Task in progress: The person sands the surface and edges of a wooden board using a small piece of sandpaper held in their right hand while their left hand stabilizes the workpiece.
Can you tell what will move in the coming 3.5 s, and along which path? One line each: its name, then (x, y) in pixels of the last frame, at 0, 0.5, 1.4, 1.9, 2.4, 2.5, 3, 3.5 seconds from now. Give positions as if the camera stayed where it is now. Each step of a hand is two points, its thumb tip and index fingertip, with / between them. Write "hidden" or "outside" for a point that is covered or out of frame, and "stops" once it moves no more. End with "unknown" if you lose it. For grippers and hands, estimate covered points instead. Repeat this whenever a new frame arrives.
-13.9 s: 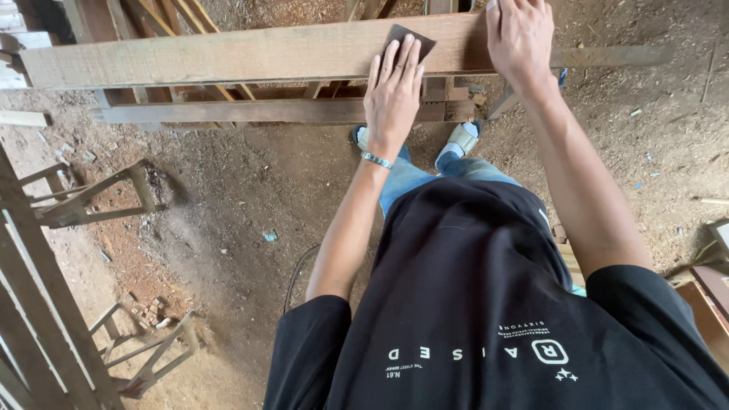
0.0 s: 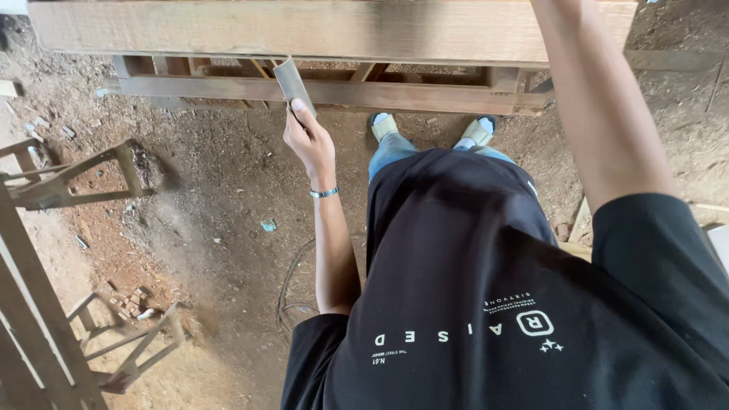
small dark sandpaper sheet: (294, 87) (277, 63) (288, 42) (279, 40) (288, 32) (298, 28) (312, 29) (319, 32)
wire brush with black and orange handle: hidden hidden (562, 162) (512, 129) (514, 137) (543, 146) (516, 132) (424, 106)
left hand: (296, 102)/(301, 95) (273, 80)/(285, 74) (287, 66)/(296, 78) (284, 67)/(290, 73) (291, 59)/(301, 68) (301, 56)/(308, 53) (319, 55)/(317, 32) (324, 54)/(322, 23)

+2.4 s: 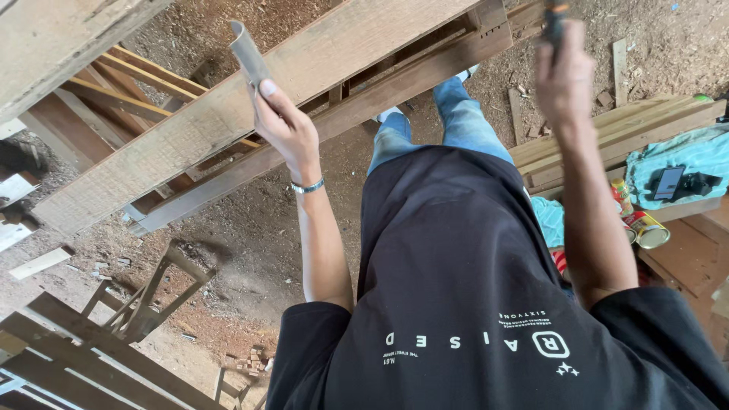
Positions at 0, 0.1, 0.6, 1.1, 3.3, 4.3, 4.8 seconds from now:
small dark sandpaper sheet: (249, 58) (256, 48) (270, 40) (278, 41) (382, 21) (449, 12) (492, 25)
wire brush with black and orange handle: (555, 20) (599, 11) (556, 15) (427, 48) hidden hidden hidden
left hand: (268, 84)/(282, 87) (275, 76)/(280, 66) (291, 63)/(276, 39) (295, 60)/(276, 28) (404, 48)/(394, 13) (425, 33)/(436, 12) (455, 27)/(480, 26)
right hand: (547, 37)/(551, 32) (583, 28)/(586, 24) (544, 41)/(550, 28) (454, 73)/(459, 61) unknown

